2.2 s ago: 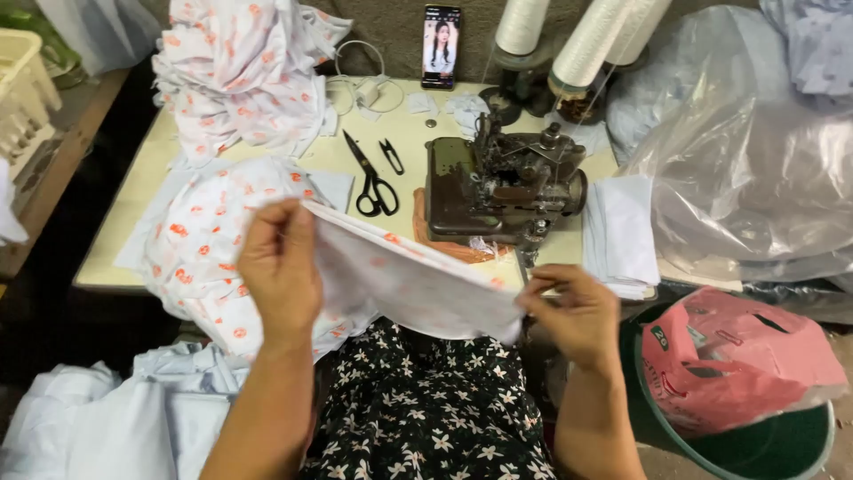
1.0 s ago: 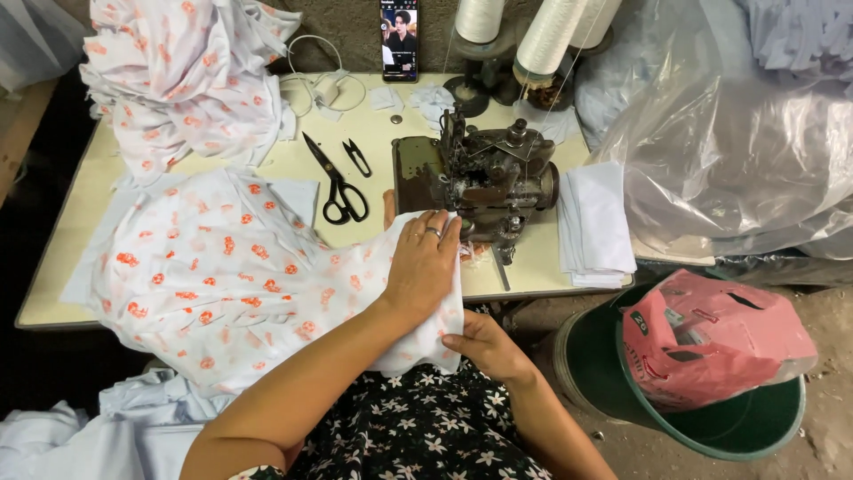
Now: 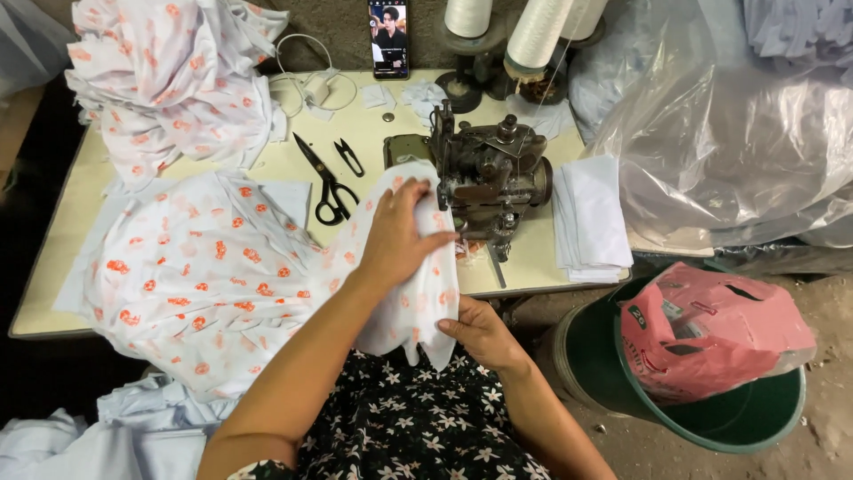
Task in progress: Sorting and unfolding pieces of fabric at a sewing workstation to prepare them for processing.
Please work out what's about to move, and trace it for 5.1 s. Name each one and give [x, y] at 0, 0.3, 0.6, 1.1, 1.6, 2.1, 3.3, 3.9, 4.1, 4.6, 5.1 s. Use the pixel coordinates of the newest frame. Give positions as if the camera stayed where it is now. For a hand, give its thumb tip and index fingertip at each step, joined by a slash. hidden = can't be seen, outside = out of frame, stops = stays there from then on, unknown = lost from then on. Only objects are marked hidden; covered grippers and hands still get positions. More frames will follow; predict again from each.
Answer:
white fabric piece with orange print: [400, 280] [404, 272] [404, 255] [398, 229] [359, 240] [444, 274] [275, 309] [272, 302] [275, 301] [268, 311] [388, 301]
left hand: [459, 235]/[427, 192] [430, 180]/[427, 159] [416, 142]/[412, 132] [384, 105]/[378, 108] [286, 170]/[287, 175] [350, 248]/[347, 246] [253, 244]/[246, 237] [256, 233]/[252, 216] [264, 231]/[262, 228] [271, 199]/[259, 186] [437, 215]/[428, 213]
right hand: [435, 324]/[425, 308] [435, 322]/[424, 307] [435, 319]/[423, 301] [422, 300]/[406, 280] [402, 261]/[389, 249] [532, 257]/[525, 257] [356, 430]/[290, 415] [306, 307]/[298, 292] [308, 305]/[301, 292] [327, 316]/[339, 313] [409, 318]/[402, 320]

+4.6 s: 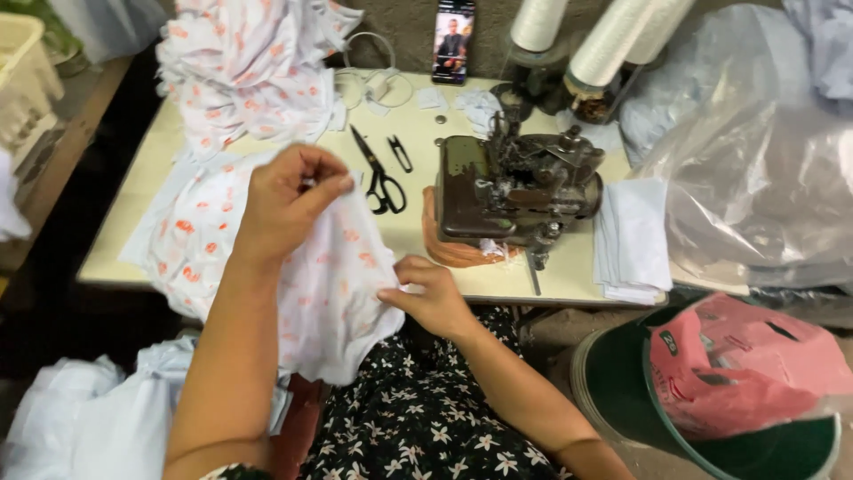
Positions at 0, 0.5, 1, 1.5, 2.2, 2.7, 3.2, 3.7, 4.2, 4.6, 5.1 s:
white fabric piece with orange print: [331, 283] [434, 291] [414, 278] [429, 274] [452, 259] [453, 244] [421, 227] [428, 256] [478, 298] [494, 383] [422, 302]
left hand: [350, 179]/[341, 165] [491, 215]/[482, 212] [517, 252]/[501, 215] [487, 224]/[490, 198] [481, 160]/[471, 135] [464, 121]/[458, 133] [401, 119]/[393, 131] [384, 236]/[378, 236] [382, 266]/[367, 249] [474, 290]/[488, 255] [355, 244]/[363, 238]
right hand: [378, 297]/[390, 296] [452, 310]/[445, 311] [473, 323]/[463, 319] [479, 314]/[470, 314] [480, 310]/[469, 299] [482, 309]/[473, 300] [449, 256]/[439, 247] [483, 264]/[479, 257] [596, 272]/[586, 269] [471, 314]/[466, 299] [470, 308]/[470, 276]

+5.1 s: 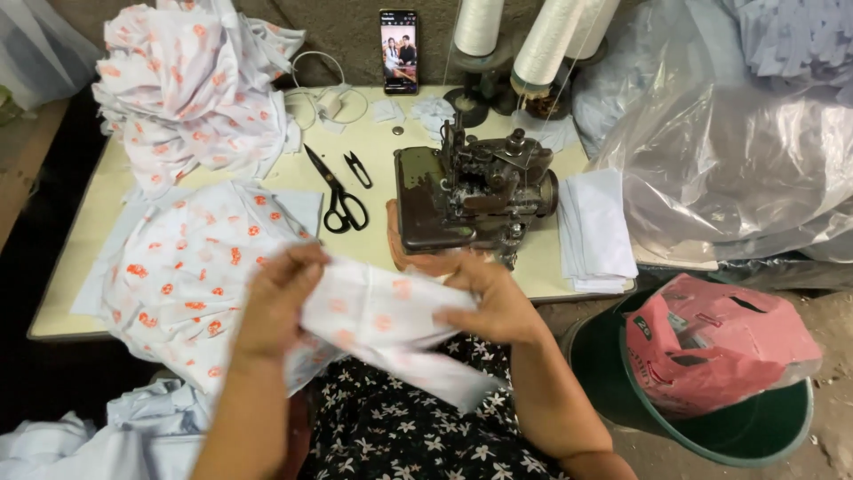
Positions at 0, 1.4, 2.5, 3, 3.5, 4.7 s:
white fabric piece with orange print: [386, 317] [375, 250] [401, 241] [409, 233] [417, 243] [384, 245]
left hand: [313, 266]/[322, 258] [456, 246]/[460, 224] [469, 318]/[484, 286] [474, 313]/[472, 273] [373, 295]/[373, 307] [456, 238]/[459, 225]
right hand: [433, 319]/[430, 286] [437, 263]/[441, 262] [443, 265]/[445, 261] [442, 254]/[447, 249] [444, 262]/[458, 254] [439, 286]/[439, 272]

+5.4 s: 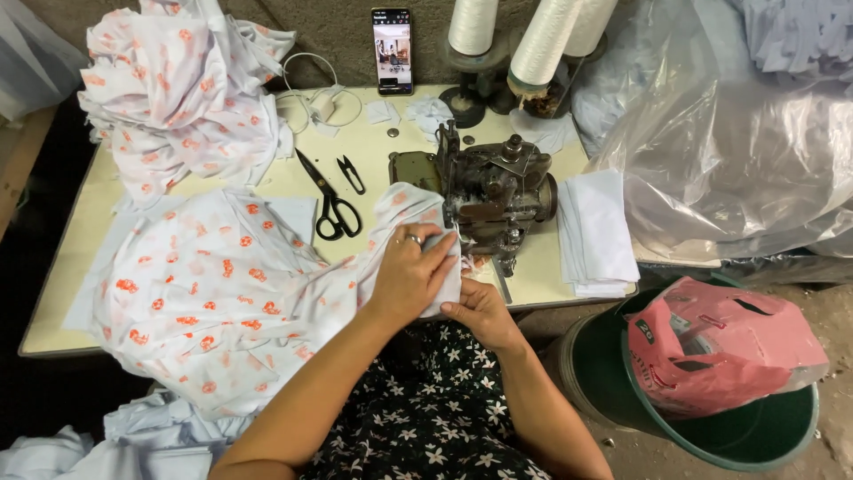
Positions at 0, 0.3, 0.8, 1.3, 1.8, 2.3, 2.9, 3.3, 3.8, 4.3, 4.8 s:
white fabric piece with orange print: [373, 260] [374, 262] [375, 259] [377, 256] [381, 248] [378, 242] [408, 241] [469, 273] [423, 359] [360, 349] [295, 291]
left hand: [453, 255]/[453, 236] [456, 260]/[458, 240] [453, 255]/[457, 235] [449, 254]/[454, 235] [451, 264]/[452, 247] [449, 254]/[452, 243] [418, 222]/[411, 198] [480, 310]/[475, 270] [391, 364]/[387, 364] [359, 337]/[365, 344] [263, 243]/[220, 221]
right hand: [435, 305]/[429, 287] [433, 303]/[426, 289] [437, 301]/[430, 294] [438, 299]/[437, 300] [437, 285]/[446, 287] [438, 288]/[457, 276] [433, 275]/[423, 263] [504, 241]/[490, 250] [462, 392]/[460, 361] [381, 364]/[362, 264] [351, 278]/[357, 289]

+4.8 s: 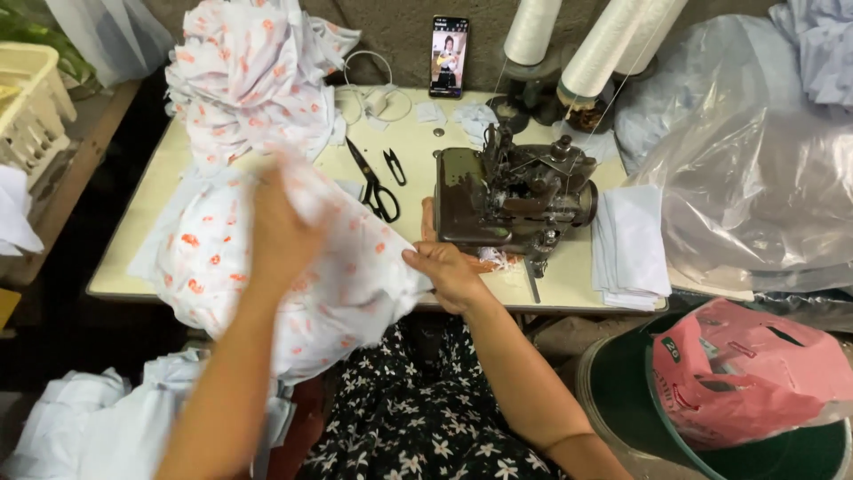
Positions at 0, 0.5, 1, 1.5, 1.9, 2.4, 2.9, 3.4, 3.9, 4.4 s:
white fabric piece with orange print: [340, 260] [329, 239] [340, 283] [357, 316] [304, 279] [417, 284] [392, 274] [405, 273] stops
left hand: [326, 204]/[293, 179] [373, 270]/[374, 267] [274, 244]/[285, 237] [304, 332]/[313, 313] [207, 175]/[211, 185] [470, 220]/[464, 202] [506, 260]/[499, 218] [549, 287]/[561, 267] [631, 257]/[619, 246] [623, 263]/[608, 248]
right hand: [397, 250]/[400, 262] [406, 238]/[397, 250] [413, 291]/[410, 289] [407, 310]/[411, 313] [384, 313]/[392, 277] [451, 290]/[445, 287] [471, 296]/[466, 284] [619, 274]/[625, 274] [642, 268]/[641, 266] [640, 265]/[640, 263]

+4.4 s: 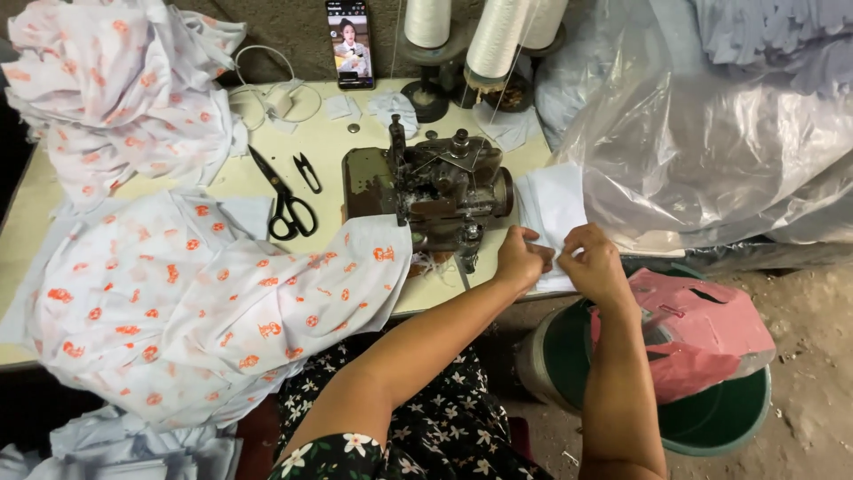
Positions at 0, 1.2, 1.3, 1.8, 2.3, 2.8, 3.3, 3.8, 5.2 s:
white fabric piece with orange print: [336, 283] [336, 283] [336, 283] [336, 283] [336, 283] [336, 283] [336, 283] [318, 292] [328, 254]
plain white fabric strip: [553, 220] [378, 287] [361, 281] [378, 299] [386, 299] [395, 290] [395, 307] [399, 312] [386, 256]
left hand: [550, 252]/[534, 237] [363, 254]/[362, 249] [332, 247]/[334, 241] [341, 251]/[342, 240] [367, 236]/[367, 222] [385, 218]/[386, 201] [377, 232]/[371, 213] [414, 273]/[393, 234] [392, 268]/[399, 246]
right hand: [565, 253]/[565, 251] [377, 320]/[382, 311] [376, 316]/[376, 309] [398, 361]/[383, 347] [396, 370]/[396, 365] [411, 360]/[403, 353] [410, 376]/[410, 380] [404, 372]/[404, 337] [411, 267]/[398, 264]

